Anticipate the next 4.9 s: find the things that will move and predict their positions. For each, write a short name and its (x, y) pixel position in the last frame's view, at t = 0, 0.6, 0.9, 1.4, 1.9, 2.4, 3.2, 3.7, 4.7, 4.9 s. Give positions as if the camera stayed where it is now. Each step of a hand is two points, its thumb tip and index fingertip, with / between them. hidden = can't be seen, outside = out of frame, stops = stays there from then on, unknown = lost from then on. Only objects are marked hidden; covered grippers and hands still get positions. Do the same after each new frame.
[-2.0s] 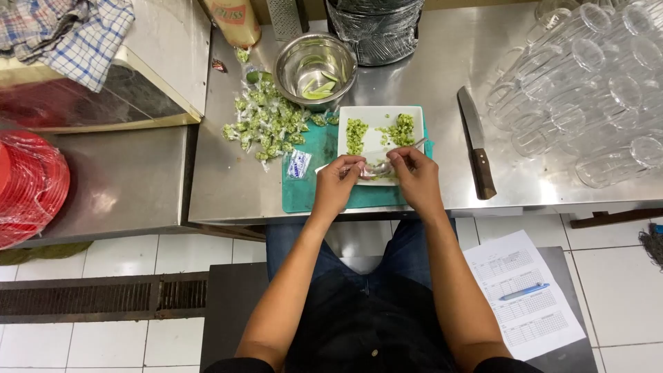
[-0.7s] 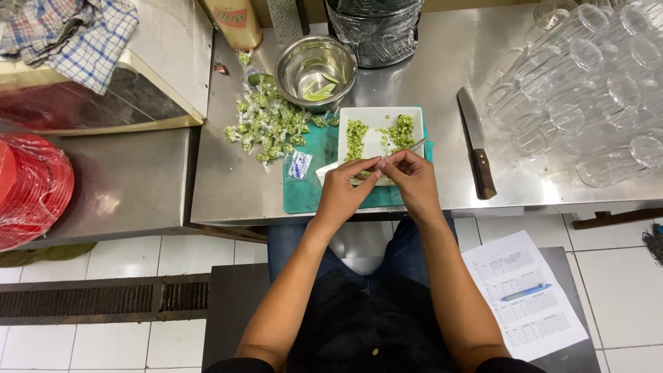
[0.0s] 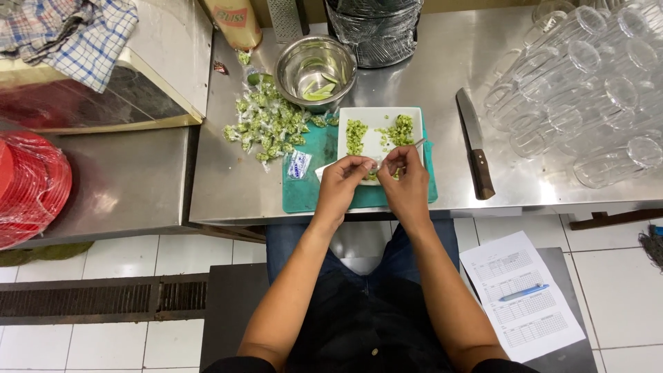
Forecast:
small clear plastic bag: (377, 169) (377, 177) (374, 171) (370, 167) (367, 166) (372, 166) (371, 162) (368, 159) (366, 166) (361, 162)
left hand: (369, 163)/(374, 161) (366, 166)/(371, 169) (372, 181)/(368, 154) (366, 162)/(358, 149) (356, 160)/(355, 146) (372, 171)/(361, 138) (368, 169)/(362, 156) (367, 160)/(368, 156) (369, 164)/(370, 157) (365, 161)/(365, 155)
right hand: (385, 167)/(388, 160) (389, 172)/(384, 155) (388, 167)/(385, 148) (378, 169)/(380, 155) (376, 162)/(379, 157) (378, 161)/(380, 159) (378, 158)/(380, 145) (372, 157)/(380, 141) (376, 173)/(358, 172) (397, 151)/(386, 149)

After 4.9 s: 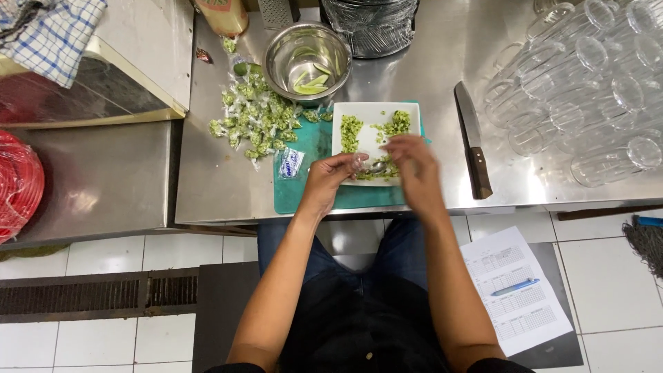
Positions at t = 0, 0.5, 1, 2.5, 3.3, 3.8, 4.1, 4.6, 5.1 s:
small clear plastic bag: (358, 164) (352, 160) (348, 156) (346, 157) (347, 156) (347, 156) (347, 156) (352, 159) (352, 159)
metal spoon: (387, 160) (395, 158) (394, 156) (408, 138) (406, 171) (386, 175) (401, 174) (410, 159) (410, 160)
left hand: (363, 163)/(362, 156) (353, 157)/(356, 149) (342, 148)/(351, 144) (339, 147)/(349, 147) (341, 148)/(352, 148) (340, 147)/(351, 148) (340, 146)/(351, 148) (350, 153)/(356, 148) (353, 155)/(357, 147)
right hand: (396, 153)/(385, 151) (415, 147)/(421, 140) (404, 145)/(401, 142) (413, 144)/(409, 140) (410, 163)/(406, 169) (390, 169)/(385, 172) (414, 163)/(405, 171) (422, 156)/(415, 158) (430, 156)/(416, 158)

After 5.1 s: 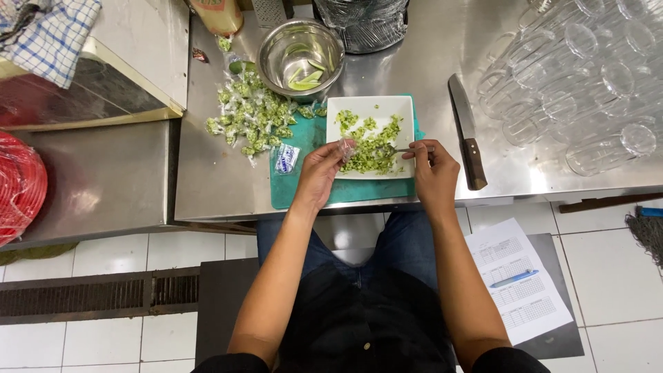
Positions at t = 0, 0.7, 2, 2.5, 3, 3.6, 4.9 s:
metal spoon: (402, 151) (401, 149) (390, 137) (367, 143) (366, 145) (402, 134) (371, 140)
right hand: (421, 147)/(408, 149) (422, 142)/(408, 145) (407, 125)/(395, 133) (382, 126)/(371, 137) (376, 128)/(368, 138) (414, 129)/(405, 133) (388, 128)/(375, 136)

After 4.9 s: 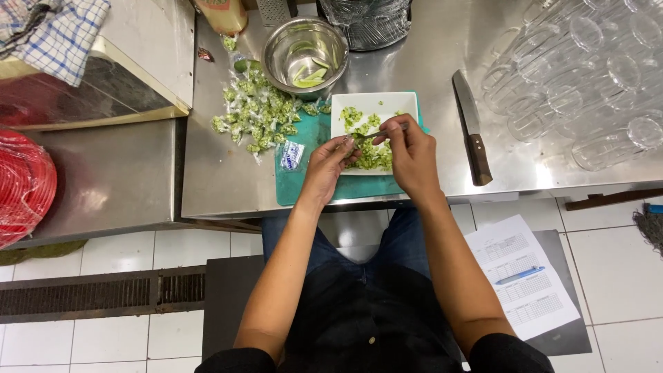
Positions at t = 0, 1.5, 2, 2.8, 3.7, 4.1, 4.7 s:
small clear plastic bag: (352, 148) (347, 148) (350, 152) (359, 152) (365, 151) (363, 153) (370, 155)
metal spoon: (376, 135) (408, 142) (407, 155) (427, 158) stops
left hand: (351, 143)/(354, 138) (346, 145)/(353, 134) (350, 145)/(351, 140) (360, 149)/(359, 138) (372, 157)/(373, 157) (375, 164)/(371, 162) (367, 152)/(378, 150)
right hand: (393, 122)/(380, 130) (426, 138)/(415, 143) (431, 151)/(431, 149) (374, 135)/(380, 130) (370, 124)/(367, 137) (362, 143)/(362, 142) (376, 130)/(368, 135)

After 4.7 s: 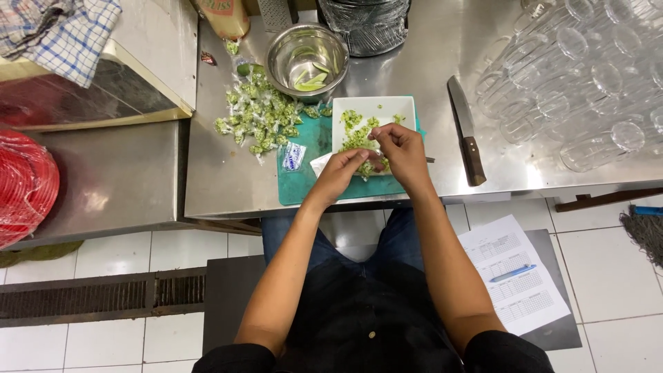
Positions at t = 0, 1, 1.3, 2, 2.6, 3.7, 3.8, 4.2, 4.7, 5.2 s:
small clear plastic bag: (371, 155) (362, 154) (363, 151) (375, 139) (377, 132) (372, 144) (372, 139) (373, 131) (376, 132) (379, 131)
left hand: (368, 152)/(379, 151) (373, 169)/(371, 147) (374, 169)/(375, 144) (371, 136)/(383, 136) (377, 136)/(388, 137) (367, 150)/(363, 165) (368, 147)/(365, 157) (367, 134)/(368, 136) (368, 123)/(372, 123) (387, 116)/(390, 110)
right hand: (376, 132)/(369, 136) (369, 126)/(367, 127) (367, 122)/(367, 124) (374, 110)/(374, 116) (374, 110)/(368, 116) (380, 133)/(389, 153) (374, 124)/(384, 151) (379, 121)/(386, 146) (383, 130)/(385, 146) (379, 142)/(379, 150)

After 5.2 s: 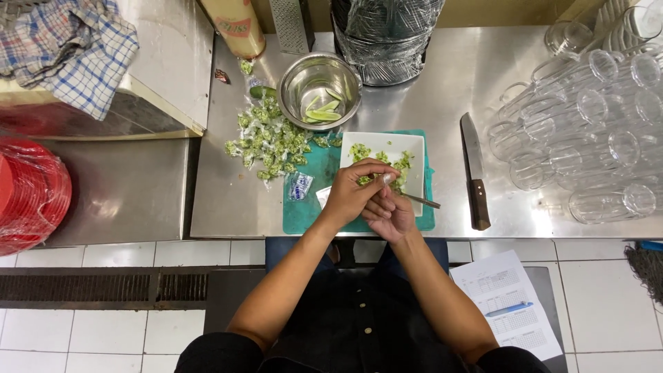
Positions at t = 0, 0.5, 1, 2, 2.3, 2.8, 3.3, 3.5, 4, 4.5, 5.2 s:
small clear plastic bag: (386, 181) (397, 210) (386, 203) (370, 190) (376, 185) (380, 184) (377, 181) (379, 184) stops
left hand: (394, 176)/(398, 171) (399, 205)/(401, 204) (378, 202)/(380, 198) (369, 188)/(371, 183) (369, 185)/(371, 180) (369, 185)/(369, 178) (365, 181)/(367, 177) (364, 181)/(367, 176) (368, 183)/(368, 180) (371, 188)/(369, 184) (373, 189)/(374, 185)
right hand: (386, 184)/(385, 194) (388, 201)/(387, 198) (371, 189)/(371, 198) (374, 180)/(371, 182) (374, 179)/(373, 180) (373, 180)/(371, 176) (379, 176)/(373, 175) (371, 182)/(374, 177) (373, 185)/(373, 184) stops

